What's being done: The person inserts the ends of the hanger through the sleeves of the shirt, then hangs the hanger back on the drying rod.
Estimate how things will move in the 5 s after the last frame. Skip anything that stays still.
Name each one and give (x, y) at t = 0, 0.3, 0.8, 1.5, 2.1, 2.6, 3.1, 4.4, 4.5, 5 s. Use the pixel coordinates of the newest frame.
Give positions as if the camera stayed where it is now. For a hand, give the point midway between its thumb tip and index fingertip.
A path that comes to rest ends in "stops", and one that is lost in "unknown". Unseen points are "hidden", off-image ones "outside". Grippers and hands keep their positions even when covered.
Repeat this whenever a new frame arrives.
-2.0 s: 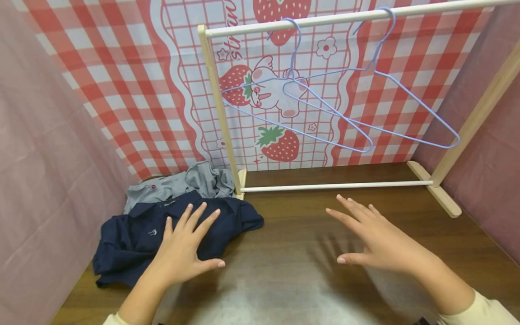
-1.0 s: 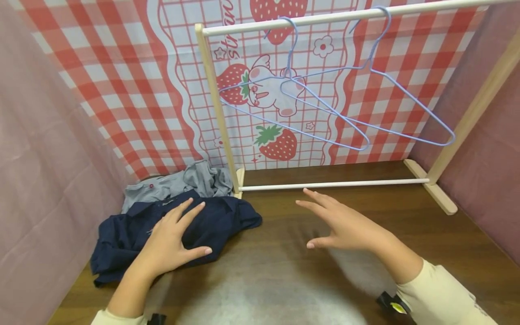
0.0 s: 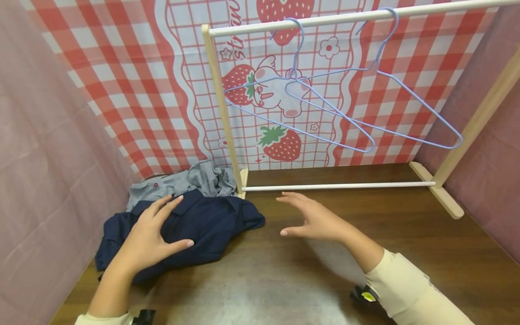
navy blue collared shirt: (182, 230) (182, 230) (182, 230) (182, 230) (174, 232) (175, 233) (175, 234) (172, 234) stops
left hand: (194, 218) (185, 217) (167, 218) (129, 214) (108, 226) (102, 237) (112, 236) (125, 236) (125, 236) (122, 229)
right hand: (284, 214) (278, 214) (267, 217) (253, 210) (250, 208) (251, 206) (244, 208) (237, 215) (238, 215) (241, 211)

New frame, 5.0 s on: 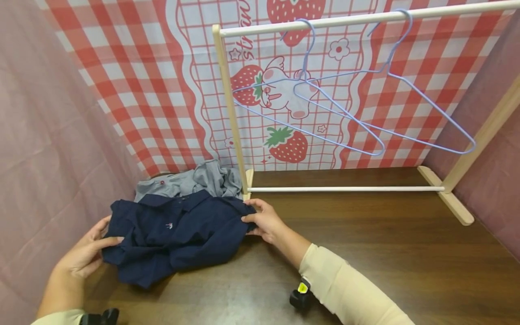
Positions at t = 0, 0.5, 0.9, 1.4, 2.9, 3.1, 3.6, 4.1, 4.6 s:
navy blue collared shirt: (179, 234) (185, 232) (194, 229) (207, 224) (267, 219) (275, 218) (294, 218) (307, 227) (301, 232)
left hand: (129, 227) (135, 217) (143, 213) (155, 208) (215, 204) (223, 203) (239, 204) (254, 208) (248, 214)
right hand: (247, 211) (255, 206) (266, 203) (281, 200) (344, 197) (354, 198) (374, 203) (379, 212) (371, 219)

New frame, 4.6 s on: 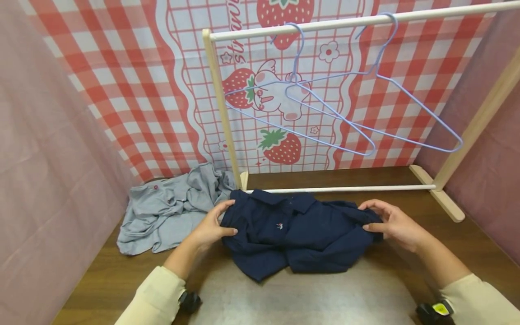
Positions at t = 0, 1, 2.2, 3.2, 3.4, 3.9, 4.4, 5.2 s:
left hand: (243, 216) (238, 217) (265, 186) (269, 190) (266, 190) (263, 192) (265, 196) (253, 196)
right hand: (364, 218) (365, 222) (316, 195) (305, 194) (308, 193) (315, 194) (317, 198) (331, 193)

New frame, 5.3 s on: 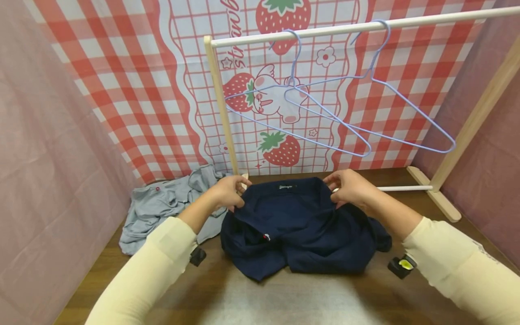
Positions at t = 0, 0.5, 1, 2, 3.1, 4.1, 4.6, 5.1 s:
navy blue collared shirt: (297, 228) (297, 222) (298, 220) (298, 229) (303, 207) (301, 227) stops
left hand: (252, 195) (241, 178) (239, 168) (238, 193) (233, 155) (242, 193) (243, 196) (244, 196)
right hand: (330, 191) (347, 176) (359, 169) (359, 189) (401, 153) (360, 202) (364, 203) (390, 185)

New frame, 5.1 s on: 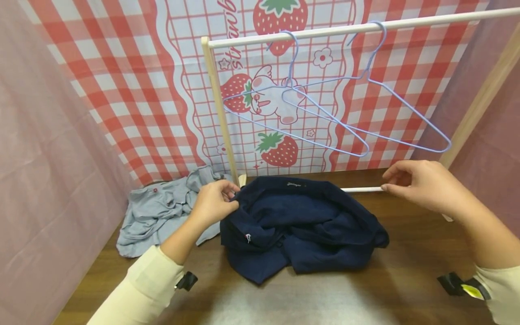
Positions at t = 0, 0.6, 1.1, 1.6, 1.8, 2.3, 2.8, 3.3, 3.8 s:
light blue wire hanger: (368, 104) (368, 104) (368, 104) (368, 104) (368, 104) (370, 99) (381, 96) (397, 90) (404, 120)
right hand: (387, 185) (411, 142) (417, 102) (407, 98) (406, 102) (410, 101) (428, 98) (447, 95) (456, 124)

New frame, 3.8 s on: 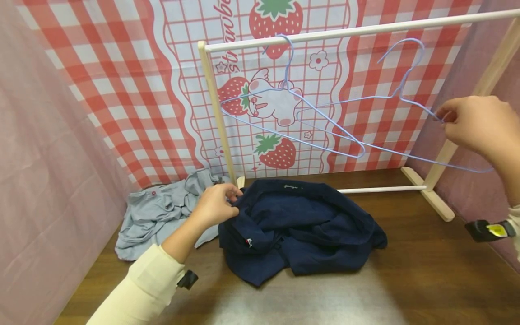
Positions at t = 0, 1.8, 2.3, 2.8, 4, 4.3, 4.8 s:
light blue wire hanger: (398, 121) hidden (408, 186) hidden (289, 202) stops
left hand: (244, 202) (243, 200) (243, 199) (245, 196) (261, 196) (270, 201) (274, 203)

